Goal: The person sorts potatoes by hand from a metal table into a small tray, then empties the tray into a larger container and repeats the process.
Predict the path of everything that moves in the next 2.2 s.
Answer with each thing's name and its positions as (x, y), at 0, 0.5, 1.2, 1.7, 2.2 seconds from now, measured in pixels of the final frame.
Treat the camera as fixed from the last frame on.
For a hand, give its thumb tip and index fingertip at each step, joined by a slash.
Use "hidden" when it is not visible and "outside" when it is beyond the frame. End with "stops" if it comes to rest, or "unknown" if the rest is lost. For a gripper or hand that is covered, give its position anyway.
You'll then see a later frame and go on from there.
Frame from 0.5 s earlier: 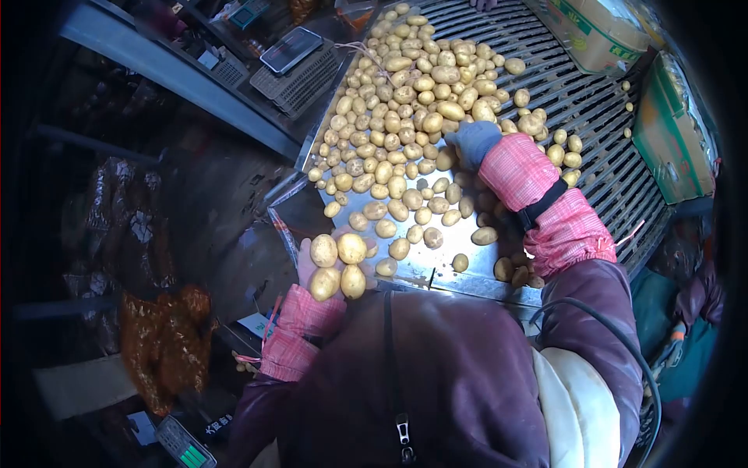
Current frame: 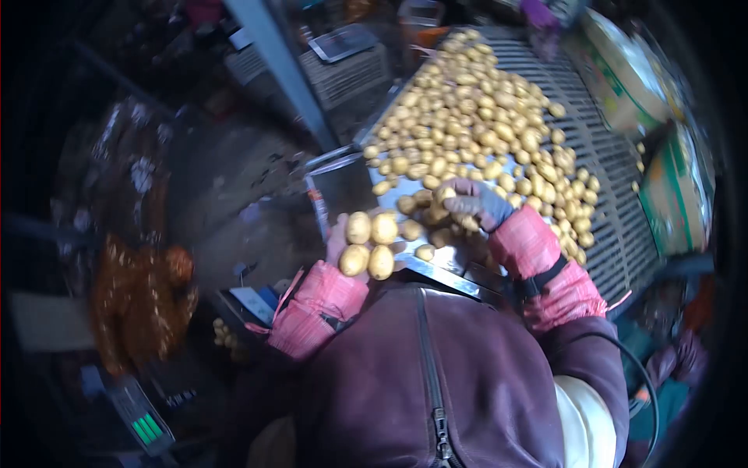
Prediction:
bunch of four large yellow potatoes: (368, 245) (248, 328) hidden hidden hidden
small handful of yellow potatoes: (452, 207) (256, 302) hidden hidden hidden
left hand: (342, 210)/(386, 208) (219, 319)/(242, 298) (224, 319)/(227, 314) (451, 262)/(464, 228) (439, 244)/(446, 219)
right hand: (446, 203)/(440, 199) (245, 303)/(249, 300) (320, 246)/(310, 253) (468, 263)/(463, 248) (493, 237)/(500, 213)

